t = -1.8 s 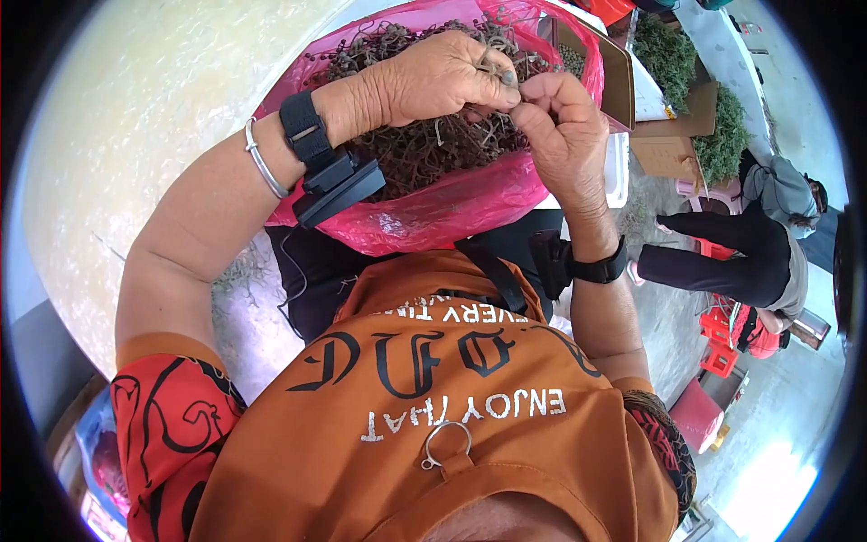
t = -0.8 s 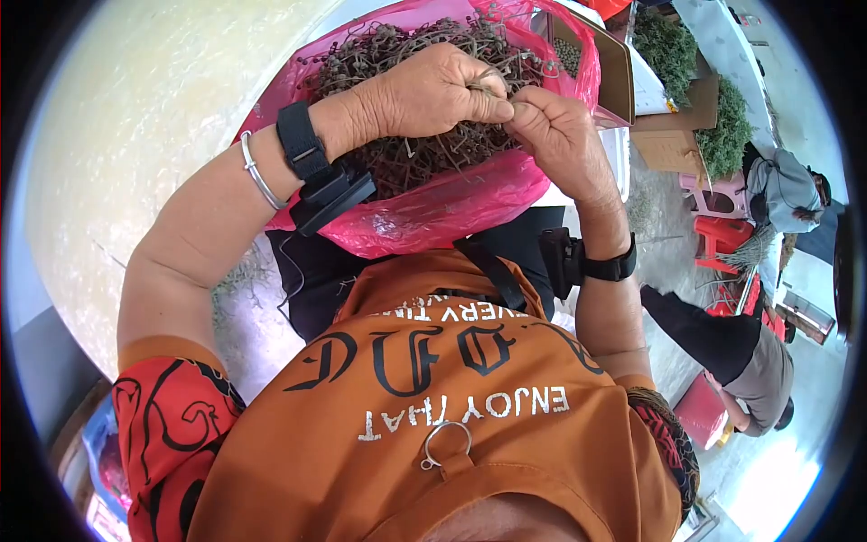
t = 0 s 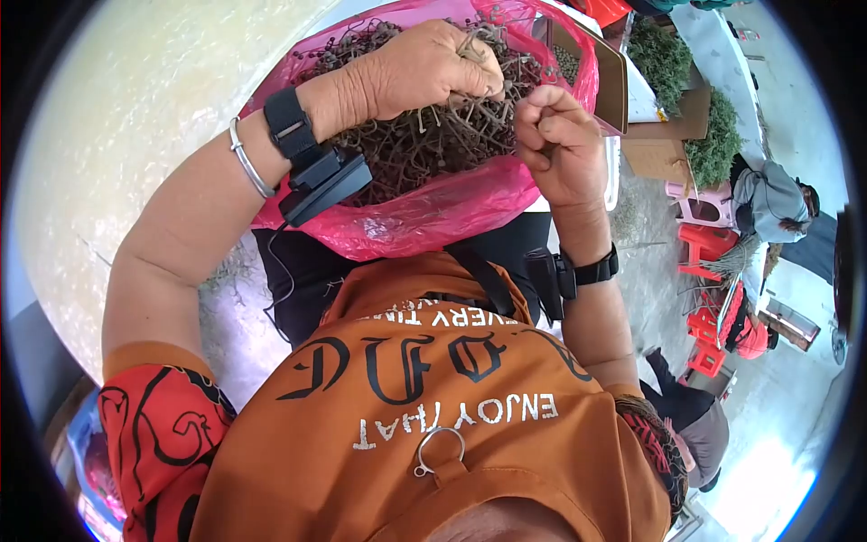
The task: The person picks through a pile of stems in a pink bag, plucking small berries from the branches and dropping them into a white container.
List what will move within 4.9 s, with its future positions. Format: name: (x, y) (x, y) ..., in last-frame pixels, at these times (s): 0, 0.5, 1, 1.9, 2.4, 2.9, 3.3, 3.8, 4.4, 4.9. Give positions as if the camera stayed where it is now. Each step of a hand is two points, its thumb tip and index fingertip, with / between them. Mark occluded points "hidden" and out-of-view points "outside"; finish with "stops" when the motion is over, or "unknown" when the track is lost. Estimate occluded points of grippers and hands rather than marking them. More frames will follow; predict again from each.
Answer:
bunch of gray-green berry stems: (471, 57) (485, 75) (468, 48) (462, 69) (504, 130) (501, 163) (509, 125) (473, 87) (480, 111) (480, 109)
left hand: (498, 89)/(498, 95) (493, 103)/(486, 106) (486, 52)/(485, 59) (504, 39)/(489, 57) (519, 164)/(523, 139) (504, 198)/(485, 168) (521, 155)/(499, 142) (508, 100)/(497, 102) (493, 137)/(489, 128) (502, 134)/(490, 132)
right hand: (546, 108)/(538, 90) (500, 107)/(504, 97) (551, 107)/(546, 115) (504, 114)/(519, 112) (523, 138)/(529, 135) (523, 189)/(524, 214) (556, 155)/(551, 191) (578, 124)/(569, 123) (499, 118)/(508, 115) (520, 126)/(518, 136)

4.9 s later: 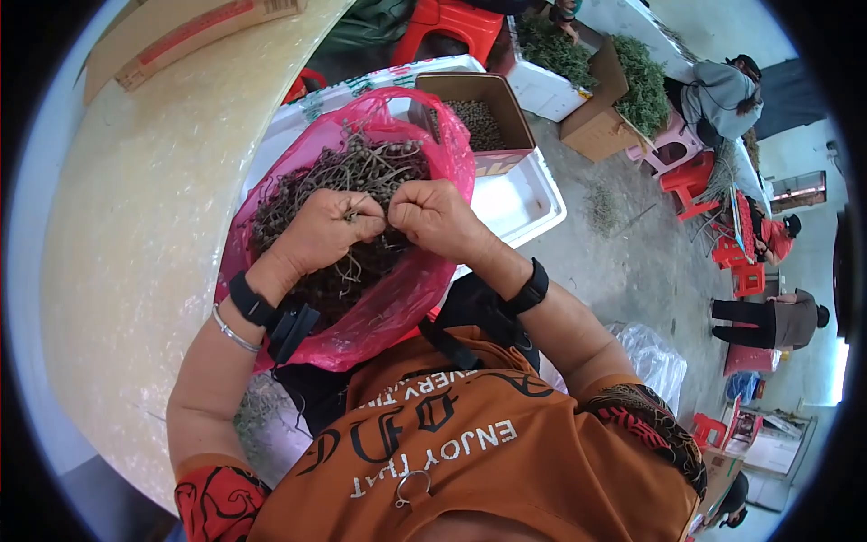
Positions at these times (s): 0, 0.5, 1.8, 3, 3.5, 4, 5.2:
bunch of gray-green berry stems: (358, 217) (343, 227) (330, 223) (353, 225) (374, 233) (333, 186) (337, 202)
left hand: (383, 227)/(377, 228) (372, 234)/(367, 234) (363, 216)/(362, 218) (379, 234)/(383, 221) (389, 251)/(392, 237) (361, 195)/(349, 198) (361, 193)/(365, 202)
right hand: (394, 212)/(398, 220) (512, 70)/(511, 79) (411, 176)/(411, 183) (412, 199)/(419, 203) (392, 226)/(403, 235) (442, 280)/(460, 289) (449, 208)/(437, 220)

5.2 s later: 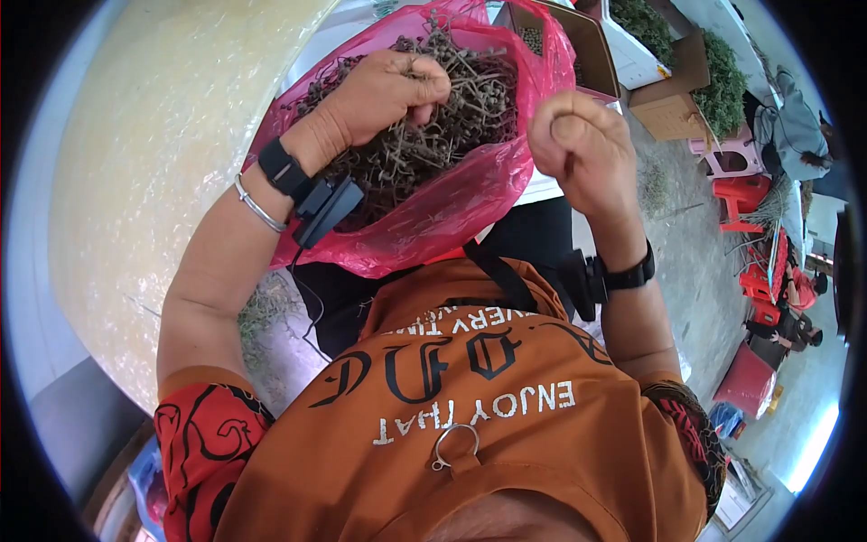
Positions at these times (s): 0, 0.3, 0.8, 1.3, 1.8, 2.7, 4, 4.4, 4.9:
bunch of gray-green berry stems: (417, 92) (423, 95) (440, 107) (409, 86) (451, 155) (413, 115) (457, 120) (461, 157) (434, 98)
left hand: (449, 87)/(448, 99) (450, 90)/(452, 102) (457, 116)/(451, 122) (442, 95)/(436, 104) (462, 182)/(462, 164) (439, 157)/(441, 147) (472, 138)/(463, 137) (458, 184)/(452, 169) (470, 108)/(456, 122)
right hand: (555, 125)/(539, 134) (482, 122)/(481, 113) (477, 127)/(489, 123) (519, 153)/(518, 159) (473, 162)/(485, 175) (497, 131)/(497, 116) (464, 138)/(476, 137) (470, 189)/(481, 190) (534, 119)/(541, 139)

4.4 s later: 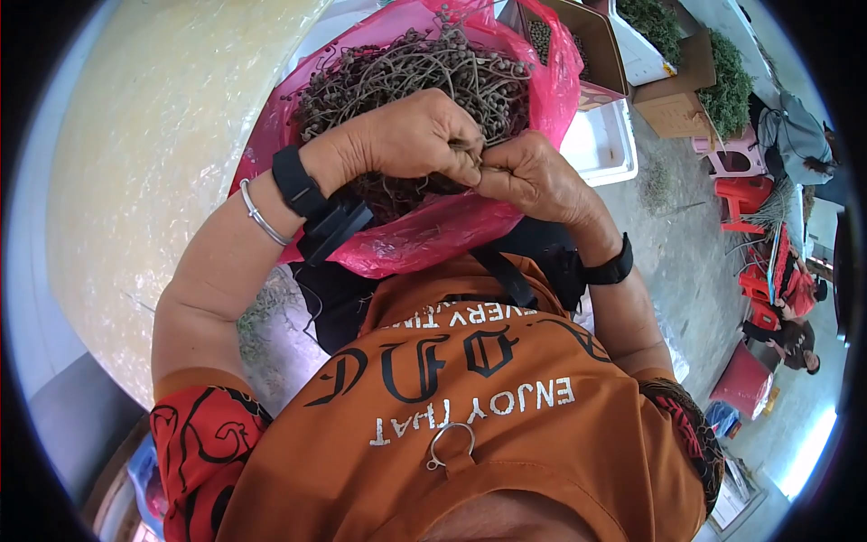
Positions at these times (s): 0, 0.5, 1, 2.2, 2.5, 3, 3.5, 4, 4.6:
bunch of gray-green berry stems: (469, 152) (443, 90) (453, 88) (426, 116) (422, 110) (412, 86) (419, 77) (444, 79) (462, 101)
left hand: (466, 180)/(459, 164) (480, 101)/(465, 115) (477, 94)/(467, 109) (458, 135)/(443, 133) (454, 129)/(438, 130) (457, 90)/(447, 103) (446, 58)/(451, 73) (466, 87)/(459, 95) (477, 119)/(484, 106)
right hand: (478, 184)/(489, 185) (547, 115)/(553, 137) (463, 108)/(474, 106) (611, 147)/(607, 146) (604, 145)/(601, 146) (622, 53)/(626, 47) (604, 47)/(598, 41) (483, 90)/(487, 75) (486, 103)/(488, 101)

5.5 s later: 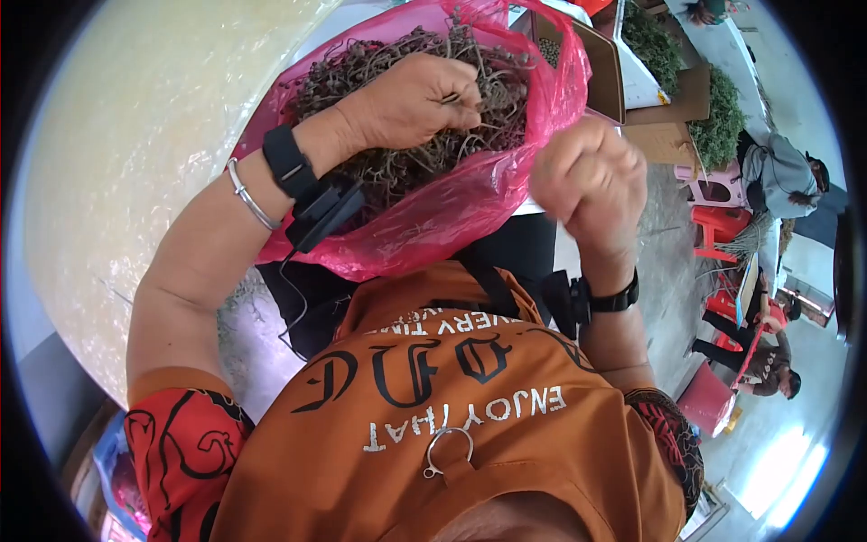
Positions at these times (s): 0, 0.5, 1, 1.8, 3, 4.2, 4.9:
bunch of gray-green berry stems: (458, 102) (469, 95) (485, 115) (480, 116) (466, 101) (463, 105) (476, 138)
left hand: (482, 124)/(467, 111) (492, 121)/(479, 123) (486, 139)/(478, 133) (473, 130)/(471, 133) (467, 114)/(462, 118) (474, 123)/(458, 117) (480, 153)/(480, 147)
right hand: (558, 191)/(553, 196) (544, 125)/(534, 118) (499, 138)/(498, 125) (485, 148)/(488, 141) (545, 119)/(541, 131) (514, 116)/(508, 132) (488, 147)/(495, 148)

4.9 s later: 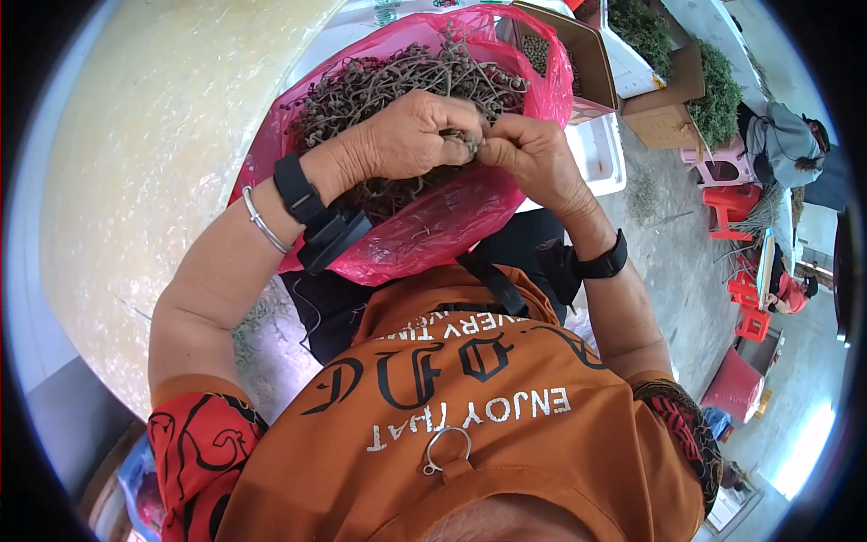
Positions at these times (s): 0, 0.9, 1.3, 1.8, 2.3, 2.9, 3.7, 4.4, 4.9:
bunch of gray-green berry stems: (467, 138) (469, 134) (468, 134) (467, 117) (465, 126) (473, 138) (464, 112) (464, 121) (456, 128)
left hand: (472, 152)/(472, 146) (482, 149)/(459, 145) (477, 155)/(456, 152) (487, 133)/(480, 135) (468, 146)/(459, 145) (476, 164)/(470, 164) (467, 131)/(463, 137) (482, 142)/(467, 146) (473, 154)/(457, 140)
right hand: (479, 145)/(488, 146) (463, 160)/(465, 153) (503, 188)/(510, 186) (470, 152)/(488, 146) (469, 158)/(484, 146) (498, 157)/(508, 156) (479, 140)/(482, 154) (526, 103)/(530, 119) (459, 126)/(477, 134)

